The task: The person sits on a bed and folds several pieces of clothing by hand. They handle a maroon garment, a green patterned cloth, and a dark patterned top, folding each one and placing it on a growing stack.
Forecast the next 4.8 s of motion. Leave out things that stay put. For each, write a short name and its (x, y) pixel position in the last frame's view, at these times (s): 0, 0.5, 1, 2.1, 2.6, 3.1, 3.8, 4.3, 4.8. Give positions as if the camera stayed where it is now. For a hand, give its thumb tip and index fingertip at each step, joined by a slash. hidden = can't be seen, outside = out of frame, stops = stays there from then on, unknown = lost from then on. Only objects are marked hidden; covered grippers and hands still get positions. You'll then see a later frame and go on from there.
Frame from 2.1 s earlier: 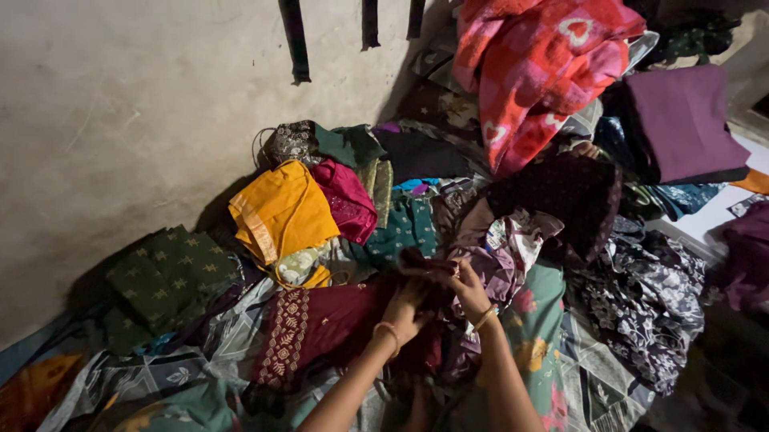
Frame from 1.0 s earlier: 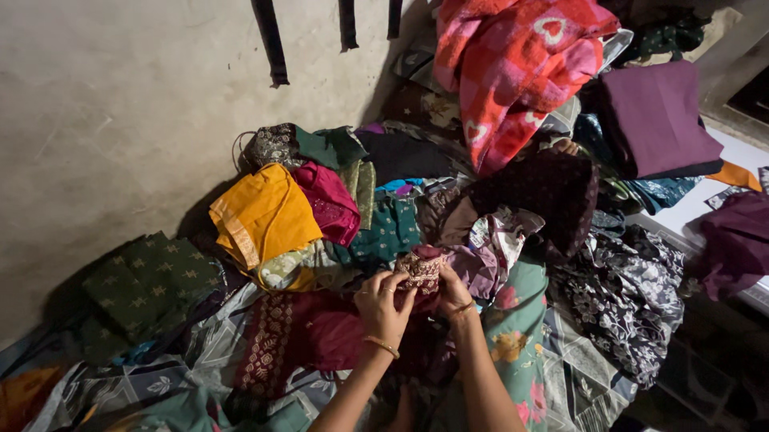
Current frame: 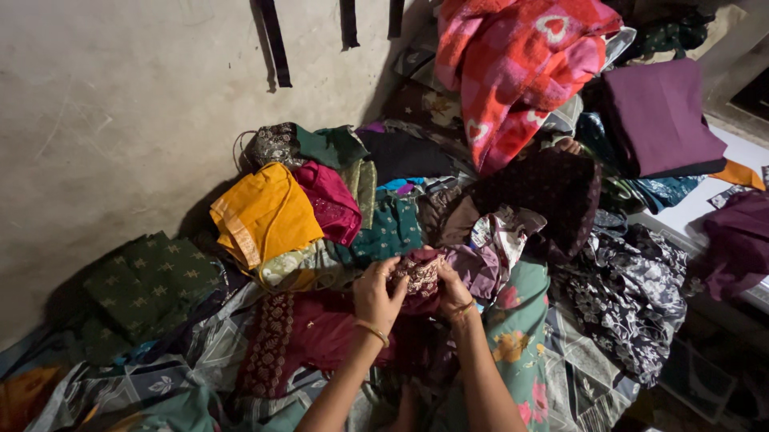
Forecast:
left hand: (407, 276)/(398, 258) (380, 279)/(375, 268) (390, 274)/(367, 272) (377, 278)/(379, 282) (386, 278)/(378, 274) (383, 301)/(381, 284) (380, 277)/(377, 281) (383, 281)/(381, 291) (396, 282)/(393, 276)
right hand: (437, 263)/(424, 248) (437, 268)/(429, 256) (432, 276)/(422, 263) (428, 276)/(416, 264) (424, 274)/(416, 271) (413, 283)/(402, 270) (415, 282)/(415, 280) (418, 284)/(416, 282) (419, 276)/(412, 274)

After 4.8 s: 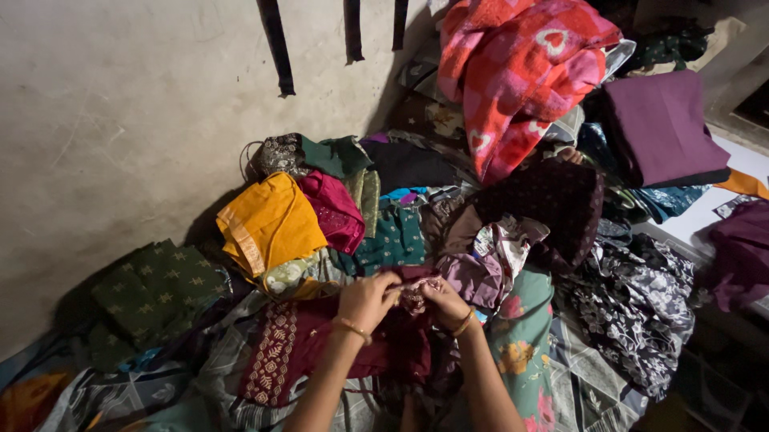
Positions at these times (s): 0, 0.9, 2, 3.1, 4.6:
maroon blouse with gold embroidery: (344, 337) (359, 318) (348, 330) (339, 333) (337, 332)
left hand: (399, 290)/(396, 284) (401, 358)/(413, 330) (427, 350)/(415, 316) (370, 343)/(366, 322) (394, 361)/(382, 310)
right hand: (422, 284)/(415, 283) (452, 253)/(446, 254) (397, 317)/(389, 296) (381, 325)/(387, 279) (394, 311)/(392, 300)

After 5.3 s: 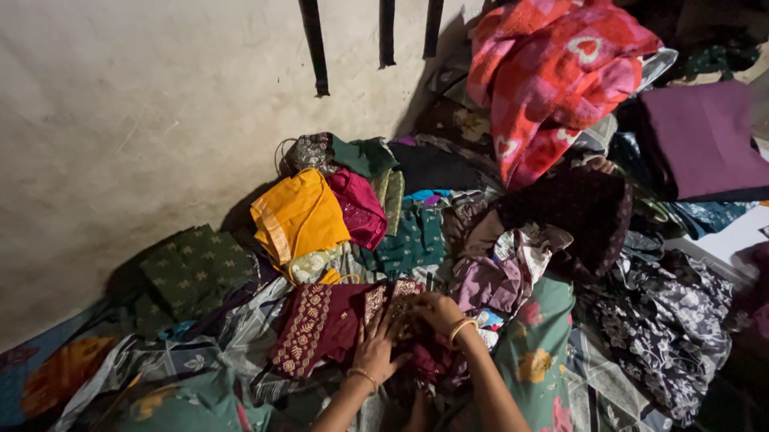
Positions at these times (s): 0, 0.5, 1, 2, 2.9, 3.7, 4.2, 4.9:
maroon blouse with gold embroidery: (358, 324) (362, 321) (362, 320) (350, 322) (358, 322) (348, 305) (295, 275) (195, 239)
left hand: (408, 357)/(400, 311) (401, 343)/(393, 304) (405, 343)/(390, 304) (332, 299)/(329, 294) (345, 308)/(322, 298) (329, 297)/(339, 285) (275, 277)/(296, 271) (194, 249)/(220, 231)
right hand: (416, 307)/(415, 298) (430, 306)/(441, 299) (422, 308)/(431, 297) (379, 290)/(379, 276) (349, 321)/(350, 297) (409, 296)/(374, 295) (371, 330)/(350, 327) (385, 333)/(379, 328)

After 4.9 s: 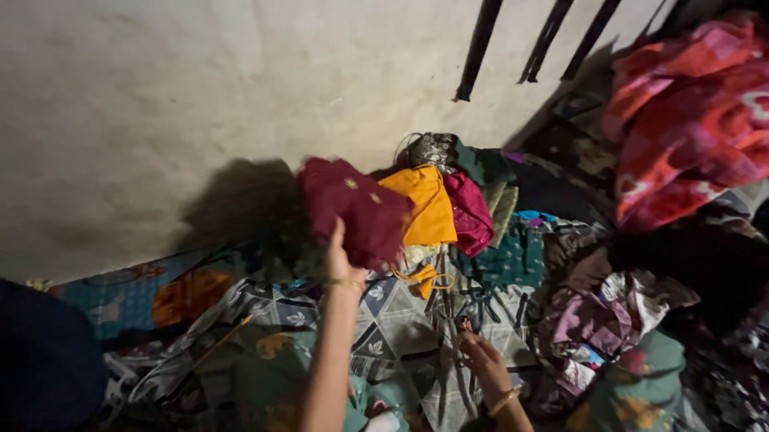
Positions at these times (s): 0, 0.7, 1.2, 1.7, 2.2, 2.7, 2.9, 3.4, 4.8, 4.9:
maroon blouse with gold embroidery: (357, 212) (307, 227) (317, 231) stops
left hand: (338, 220)/(357, 209) (306, 241)/(313, 228) (358, 244)/(367, 245) (345, 234)/(316, 211) (346, 240)/(322, 216) (471, 322)/(468, 287) (490, 290)/(508, 266) (498, 271)/(508, 265) (497, 266)/(479, 270) (503, 260)/(487, 264)
right hand: (473, 342)/(464, 336) (470, 342)/(458, 342) (472, 340)/(459, 340) (474, 344)/(461, 344) (489, 328)/(479, 327) (547, 306)/(536, 308) (565, 306)/(555, 301) (573, 310)/(560, 305) (550, 311)/(539, 309) (548, 311)/(538, 310)

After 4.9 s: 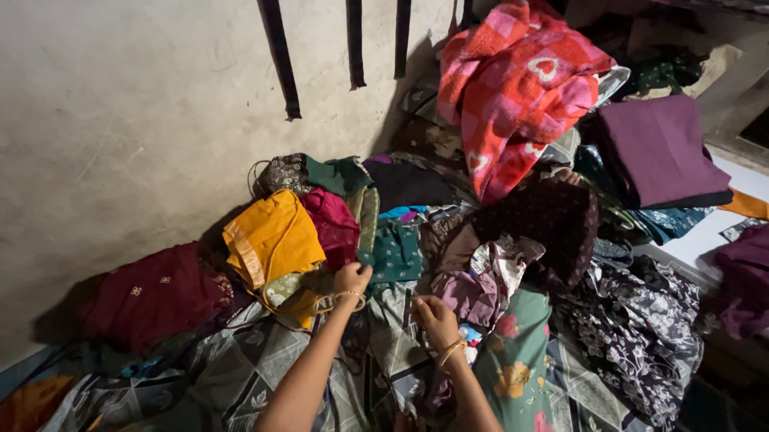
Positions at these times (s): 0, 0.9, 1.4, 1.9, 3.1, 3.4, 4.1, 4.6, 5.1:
teal green patterned blouse: (392, 254) (220, 290) (347, 340) (341, 340) (344, 341) (350, 342) (371, 321) (368, 323) (362, 325)
left hand: (372, 263)/(361, 271) (282, 244)/(272, 241) (359, 308)/(359, 287) (272, 349)/(256, 334) (268, 343)/(248, 320) (277, 346)/(257, 321) (153, 352)/(154, 344) (314, 402)/(317, 384) (407, 361)/(398, 345)
right hand: (420, 301)/(413, 301) (420, 302)/(416, 303) (422, 298)/(414, 302) (416, 307)/(421, 302) (421, 307)/(427, 306) (428, 311)/(433, 310) (437, 298)/(436, 297) stops

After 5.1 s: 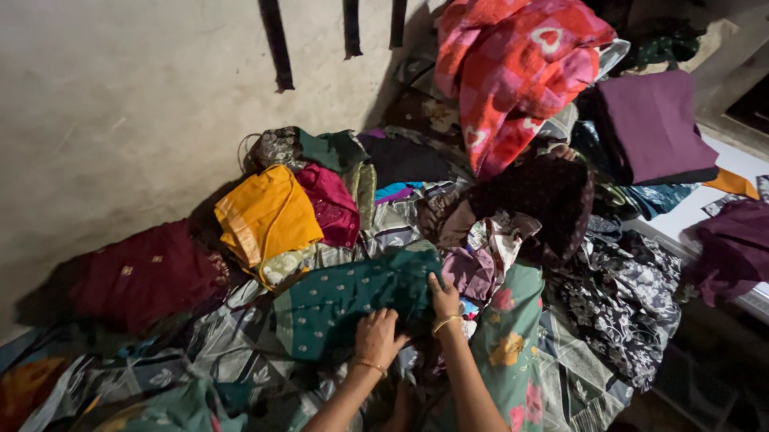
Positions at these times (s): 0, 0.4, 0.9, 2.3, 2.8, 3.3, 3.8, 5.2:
teal green patterned blouse: (357, 301) (360, 301) (365, 299) (347, 307) (347, 313) (346, 299) (349, 300) (354, 300)
left hand: (403, 334)/(394, 320) (386, 322)/(385, 314) (394, 340)/(385, 353) (395, 344)/(395, 351) (380, 337)/(381, 343) (372, 335)/(383, 353) (373, 339)/(377, 354) (399, 341)/(394, 332)
right hand: (431, 273)/(425, 273) (436, 271)/(432, 269) (437, 280)/(454, 271) (435, 256)/(420, 248) (379, 242)/(376, 222) (381, 337)/(369, 309) (411, 335)/(410, 332) (430, 320)/(430, 313)

